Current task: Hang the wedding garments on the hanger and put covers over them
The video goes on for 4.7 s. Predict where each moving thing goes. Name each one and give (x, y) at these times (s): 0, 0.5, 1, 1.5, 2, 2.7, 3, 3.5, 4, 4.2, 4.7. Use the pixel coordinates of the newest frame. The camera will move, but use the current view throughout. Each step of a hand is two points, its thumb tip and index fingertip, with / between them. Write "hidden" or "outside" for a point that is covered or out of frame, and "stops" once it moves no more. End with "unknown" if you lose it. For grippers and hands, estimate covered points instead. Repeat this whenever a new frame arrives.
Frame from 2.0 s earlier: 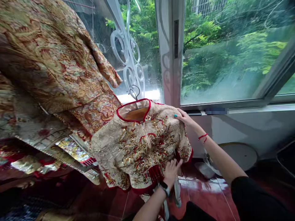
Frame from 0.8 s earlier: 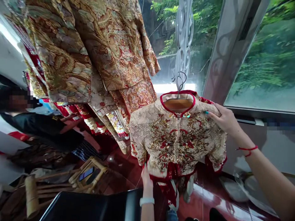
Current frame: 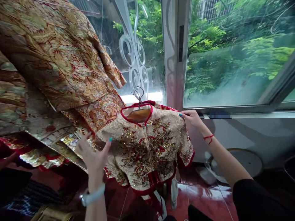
left hand: (112, 141)/(96, 137) (114, 139)/(99, 132) (110, 151)/(101, 150) (111, 152)/(93, 156) (134, 176)/(136, 179) (139, 170)/(141, 170) (117, 158)/(108, 153) (116, 135)/(104, 128) (111, 165)/(108, 166) (115, 170)/(115, 169) (133, 185)/(138, 188)
right hand: (180, 116)/(178, 118) (185, 123)/(182, 117) (183, 121)/(182, 119) (173, 118)/(170, 113) (153, 115)/(154, 103) (159, 109)/(153, 101) (173, 116)/(172, 109) (177, 111)/(181, 115) (166, 118)/(165, 111) (163, 116)/(162, 110) (163, 118)/(161, 110)

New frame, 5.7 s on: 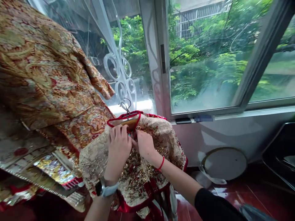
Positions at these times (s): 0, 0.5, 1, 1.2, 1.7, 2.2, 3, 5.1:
cream embroidered jacket with red trim: (135, 161) (134, 163) (135, 171) (135, 170) (137, 169) (151, 152) (133, 130) hidden
left hand: (128, 135)/(128, 127) (126, 137)/(129, 136) (133, 140)/(134, 141) (133, 141)/(136, 140) (129, 140)/(133, 142) (102, 151)/(92, 150) (79, 146)/(83, 146) unknown
right hand: (129, 138)/(133, 138) (131, 141)/(135, 140) (136, 141)/(139, 144) (137, 142)/(138, 144) (145, 166)/(151, 168) (172, 164)/(177, 156) (165, 114)/(163, 115) outside

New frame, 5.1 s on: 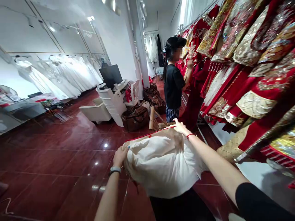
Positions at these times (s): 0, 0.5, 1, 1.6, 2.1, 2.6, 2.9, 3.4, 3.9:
cream embroidered jacket with red trim: (159, 163) (149, 157) hidden hidden hidden hidden hidden hidden hidden
left hand: (128, 149)/(126, 150) (133, 157)/(132, 156) unknown
right hand: (175, 129)/(172, 124) (179, 141)/(178, 140) unknown

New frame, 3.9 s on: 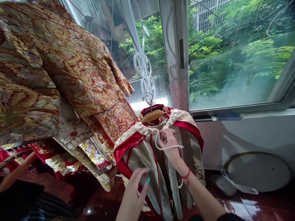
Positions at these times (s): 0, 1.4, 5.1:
cream drawstring skirt with red trim: (157, 166) (162, 171) hidden
left hand: (147, 182)/(149, 174) (160, 135)/(162, 136) unknown
right hand: (161, 141)/(160, 139) (170, 143)/(167, 146) outside

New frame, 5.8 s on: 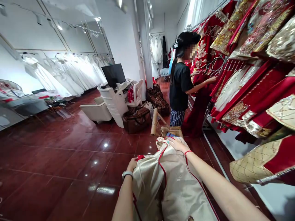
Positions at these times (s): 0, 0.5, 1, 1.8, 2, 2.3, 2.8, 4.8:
cream drawstring skirt with red trim: (171, 187) outside stops

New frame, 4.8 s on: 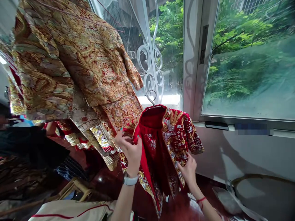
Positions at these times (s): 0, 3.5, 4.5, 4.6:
red embroidered jacket: (164, 150) hidden hidden (62, 210)
red drawstring skirt: (159, 163) (159, 163) (153, 154) (154, 153)

